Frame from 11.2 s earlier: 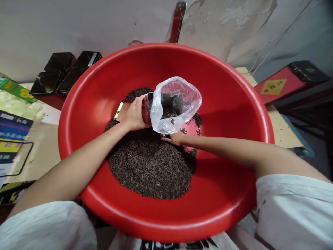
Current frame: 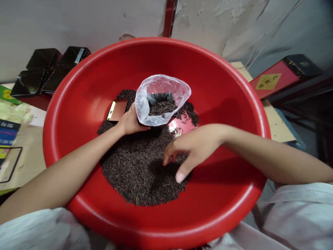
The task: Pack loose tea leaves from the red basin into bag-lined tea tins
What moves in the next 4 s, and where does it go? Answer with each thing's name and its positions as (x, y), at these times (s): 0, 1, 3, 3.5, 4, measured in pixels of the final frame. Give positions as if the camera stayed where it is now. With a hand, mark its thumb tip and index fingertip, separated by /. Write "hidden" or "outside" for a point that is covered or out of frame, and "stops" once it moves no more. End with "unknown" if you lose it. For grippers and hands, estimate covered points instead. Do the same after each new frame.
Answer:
red tea tin with black rim: (159, 112) (160, 112) hidden (164, 120) (161, 114)
clear plastic liner bag: (162, 99) (163, 97) hidden (160, 119) (163, 103)
right hand: (169, 175)/(165, 163) (149, 165)/(152, 164) (156, 102)/(165, 93) (154, 112)/(154, 99) (155, 189)/(146, 171)

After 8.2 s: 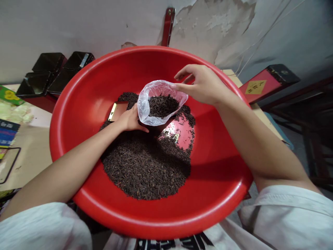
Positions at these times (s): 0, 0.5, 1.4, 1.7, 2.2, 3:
clear plastic liner bag: (161, 102) (159, 100) (158, 91) (162, 92) (157, 96) (154, 99)
left hand: (148, 132)/(148, 108) (145, 106)/(143, 94) (155, 110)/(157, 100) (157, 118)/(155, 113) (141, 127)/(140, 102) (148, 131)/(148, 105)
right hand: (171, 88)/(175, 83) (177, 96)/(176, 97) (168, 109)/(167, 97) (173, 106)/(175, 109) (173, 105)/(168, 108) (168, 108)/(162, 118)

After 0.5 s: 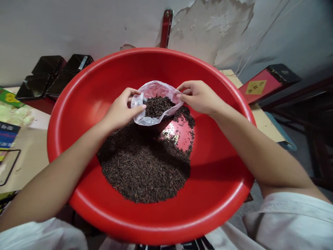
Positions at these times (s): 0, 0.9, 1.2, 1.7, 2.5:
clear plastic liner bag: (157, 102) (155, 93) (159, 94) (154, 98) (151, 101)
left hand: (143, 108)/(141, 96) (152, 112)/(155, 102) (153, 121)/(152, 115) (140, 129)/(139, 104) (147, 132)/(147, 107)
right hand: (175, 98)/(174, 98) (165, 111)/(165, 99) (171, 108)/(172, 111) (170, 107)/(166, 110) (165, 110)/(159, 120)

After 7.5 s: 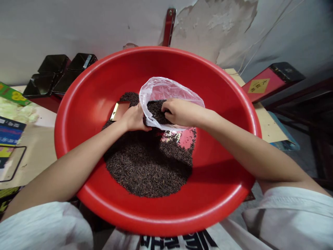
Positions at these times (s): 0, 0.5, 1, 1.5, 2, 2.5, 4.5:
clear plastic liner bag: (166, 99) (170, 99) (163, 102) (164, 96) (168, 98) (164, 101) (174, 119)
right hand: (165, 115)/(164, 117) (146, 130)/(149, 116) (156, 100)/(162, 109) (181, 115)/(179, 116) (176, 117)/(182, 120) (184, 88)/(179, 90) unknown

